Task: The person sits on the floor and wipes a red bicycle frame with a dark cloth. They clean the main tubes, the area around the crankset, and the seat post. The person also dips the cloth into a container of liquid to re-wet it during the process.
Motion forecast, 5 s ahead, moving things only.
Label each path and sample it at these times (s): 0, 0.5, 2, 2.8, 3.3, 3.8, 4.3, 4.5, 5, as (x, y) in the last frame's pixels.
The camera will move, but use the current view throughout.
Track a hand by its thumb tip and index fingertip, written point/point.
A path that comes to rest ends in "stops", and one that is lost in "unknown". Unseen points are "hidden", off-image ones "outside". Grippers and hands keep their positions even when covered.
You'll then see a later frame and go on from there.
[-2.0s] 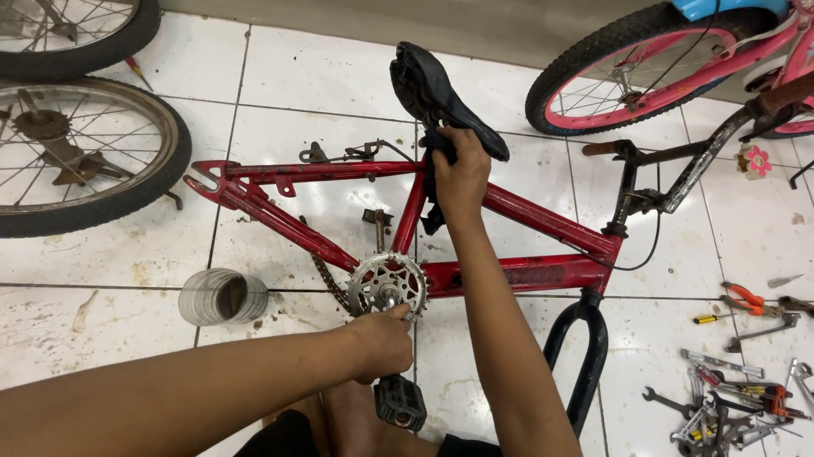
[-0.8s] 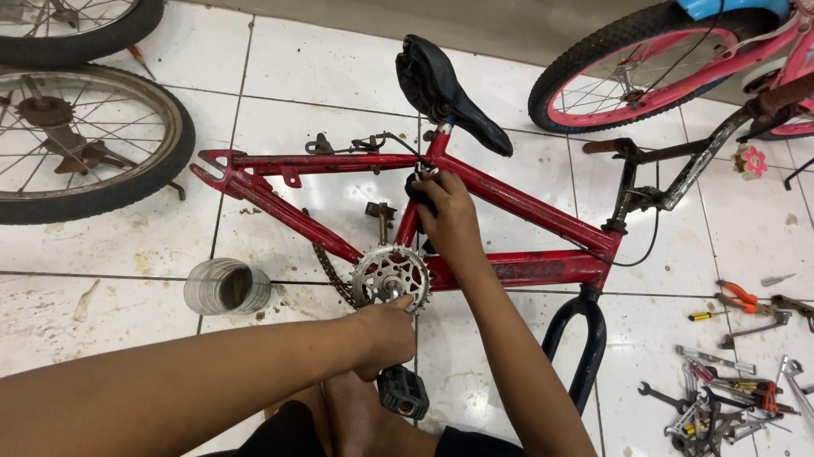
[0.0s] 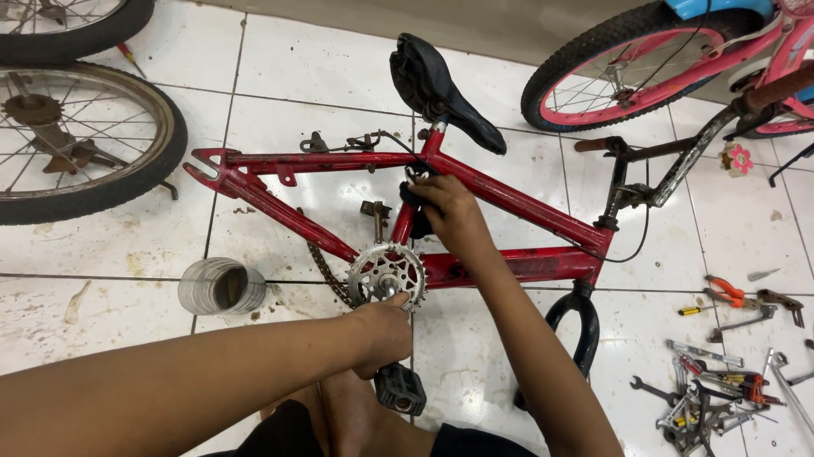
dark cloth: (416, 197) (421, 210) (499, 211) (493, 202) (519, 217) (500, 227) (433, 226) (423, 231) (425, 224)
left hand: (371, 367)/(383, 353) (369, 366)/(374, 354) (382, 298)/(396, 244) (375, 294)/(391, 239) (370, 296)/(388, 241) (374, 290)/(393, 247) (287, 254)/(327, 232) (252, 238)/(296, 214) (209, 225)/(261, 199)
right hand: (425, 206)/(411, 185) (412, 210)/(423, 193) (519, 200)/(522, 187) (510, 198)/(507, 180) (535, 213)/(533, 196) (509, 221)/(506, 202) (444, 216)/(453, 207) (430, 222)/(439, 214) (446, 218)/(443, 199)

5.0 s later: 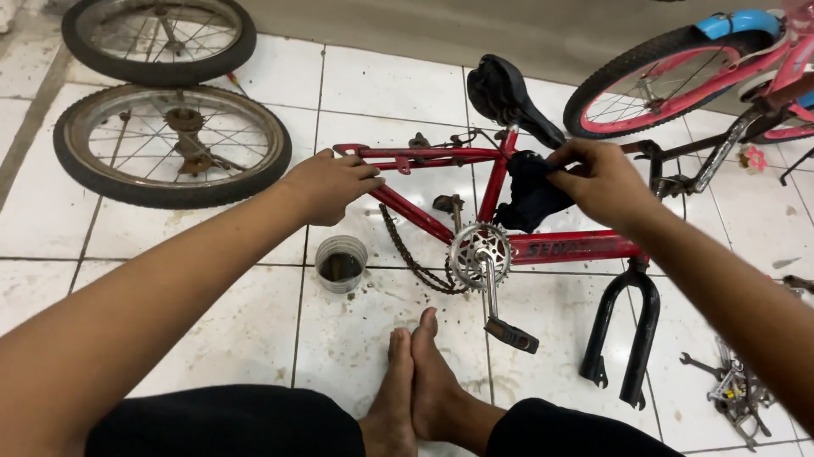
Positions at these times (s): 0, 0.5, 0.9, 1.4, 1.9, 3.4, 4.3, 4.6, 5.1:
dark cloth: (532, 192) (488, 170) (478, 177) (467, 178) (468, 183) (426, 178) (440, 182) (407, 175) (405, 171)
red bicycle frame: (493, 189) (494, 184) (491, 175) (493, 172) (490, 172) (482, 155) (476, 159) stops
left hand: (337, 205)/(376, 185) (360, 227)/(381, 179) (359, 221)/(382, 178) (368, 218)/(381, 181) (367, 221)/(380, 181) (335, 198)/(327, 147) (331, 202)/(324, 153) stops
right hand: (551, 184)/(548, 170) (508, 166)/(513, 152) (509, 157)/(509, 147) (476, 161)/(482, 154) (481, 166)/(485, 160) (429, 183)/(428, 170) (455, 153)/(455, 144) (404, 169)/(398, 155) (402, 164)/(398, 151)

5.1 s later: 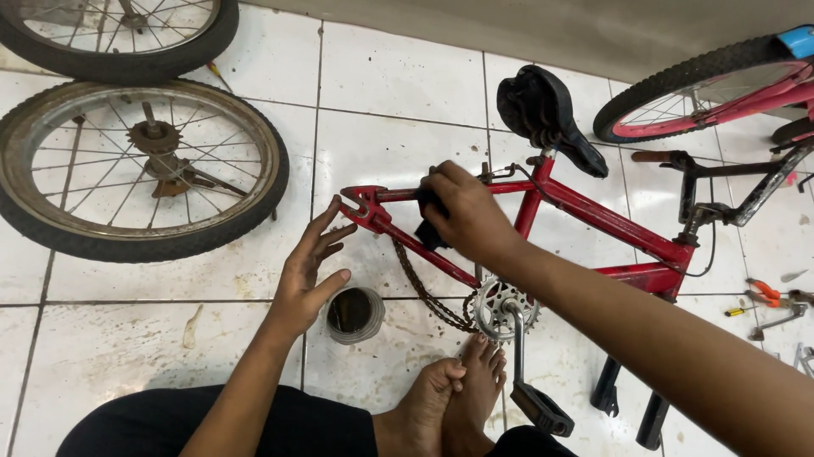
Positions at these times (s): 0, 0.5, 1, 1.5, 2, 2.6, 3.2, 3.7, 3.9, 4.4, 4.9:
dark cloth: (430, 216) (456, 214) (459, 217) (443, 215) (384, 206) (381, 200) (369, 217) (427, 216) (428, 212) (436, 243) (387, 244)
red bicycle frame: (524, 222) (522, 221) (518, 215) (509, 223) (513, 225) stops
left hand: (353, 274)/(336, 207) (349, 277)/(337, 210) (341, 278)/(335, 209) (338, 273)/(333, 209) (356, 280)/(352, 218) (341, 284)/(349, 222) (339, 293)/(341, 233) (338, 283)/(347, 217) (343, 283)/(350, 217) stops
right hand: (427, 207)/(423, 191) (457, 207)/(456, 189) (464, 200)/(458, 186) (467, 198)/(463, 180) (401, 210)/(386, 172) (412, 205)/(382, 190) (376, 224)/(351, 207) (456, 244)/(433, 235) (456, 226)/(437, 203) (459, 295)/(445, 280) (418, 256)/(399, 246)

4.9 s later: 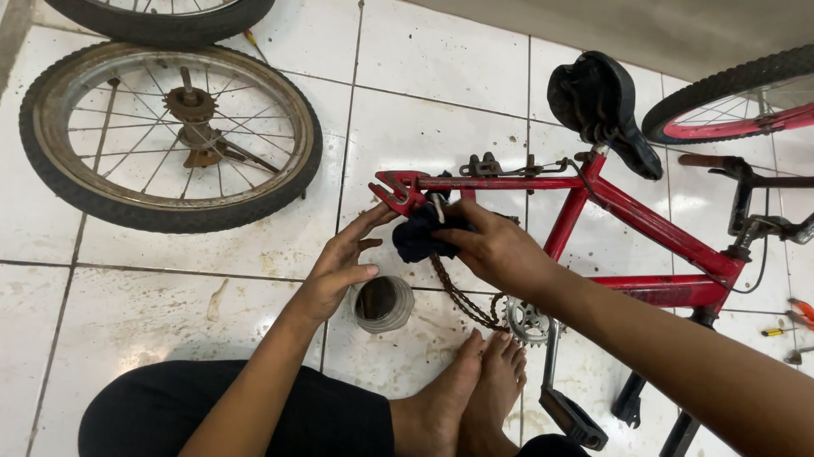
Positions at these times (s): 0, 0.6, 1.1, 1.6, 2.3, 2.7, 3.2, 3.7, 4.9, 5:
dark cloth: (424, 232) (445, 243) (489, 264) (492, 267) (489, 272) (469, 266) (461, 265) (453, 271) (456, 265) (455, 265)
left hand: (381, 272)/(387, 202) (382, 270)/(388, 202) (379, 269)/(387, 204) (377, 272)/(386, 206) (385, 268)/(388, 206) (380, 251)/(378, 226) (460, 314)/(454, 299) (447, 301)/(444, 309) (451, 323)/(430, 311) (447, 315)/(428, 310)
right hand: (455, 247)/(437, 235) (478, 259)/(459, 247) (527, 294)/(515, 290) (527, 293)/(507, 292) (515, 292)/(499, 278) (480, 270)/(486, 266) (436, 285)/(448, 285) (422, 292)/(439, 294) (410, 292)/(425, 296) (412, 292)/(426, 297)

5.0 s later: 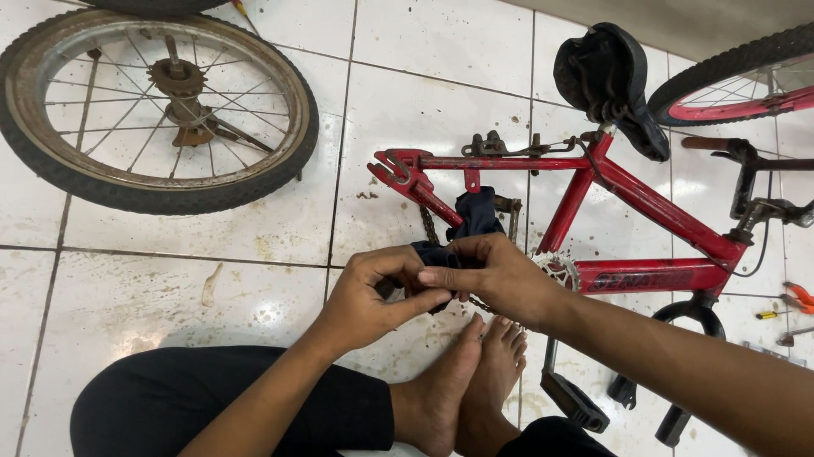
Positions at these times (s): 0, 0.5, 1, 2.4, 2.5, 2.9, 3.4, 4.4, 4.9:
dark cloth: (455, 248) (449, 266) (443, 268) (390, 195) (386, 196) (369, 258) (410, 206) (398, 202) (444, 222)
clear plastic container: (382, 290) (382, 290) (373, 280) (269, 253) stops
left hand: (447, 299)/(428, 294) (387, 259)/(380, 238) (347, 268)/(342, 282) (403, 242)/(396, 198) (394, 227)/(385, 190) (346, 220)/(346, 171) (396, 242)/(370, 191) (335, 173)/(369, 161) (330, 172)/(370, 157)
right hand: (411, 276)/(425, 281) (439, 281)/(443, 298) (425, 299)/(433, 304) (379, 247)/(385, 231) (377, 248)/(373, 243) (389, 256)/(379, 249) (405, 223)/(421, 195) (383, 225)/(396, 184) (447, 262)/(457, 226)

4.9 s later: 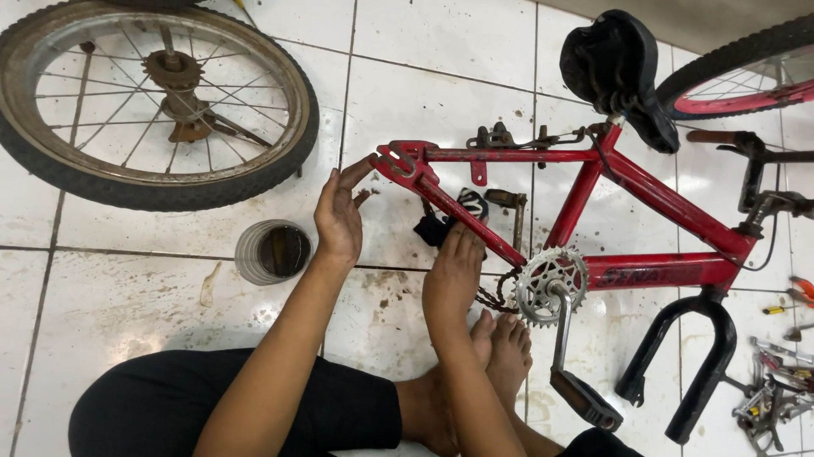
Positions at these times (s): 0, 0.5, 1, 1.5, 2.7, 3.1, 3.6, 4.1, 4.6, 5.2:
dark cloth: (448, 220) (406, 198) (447, 222) (386, 207) (400, 195) (399, 207) (408, 213) (400, 214) (409, 214) (534, 287)
left hand: (332, 169)/(372, 154) (337, 174)/(372, 160) (336, 175)/(369, 159) (336, 174)/(371, 157) (341, 176)/(372, 159) (388, 193)/(389, 189) (406, 206)/(403, 191) (387, 231)/(395, 203) (389, 217)/(394, 224) (525, 256)/(534, 264)
right hand: (451, 260)/(461, 223) (409, 228)/(409, 182) (415, 247)/(456, 210) (387, 204)/(389, 175) (406, 188)/(431, 161) (405, 189)/(433, 158) (404, 193)/(425, 162) (394, 206)/(413, 177) (393, 226)/(399, 200) (561, 300)/(553, 241)

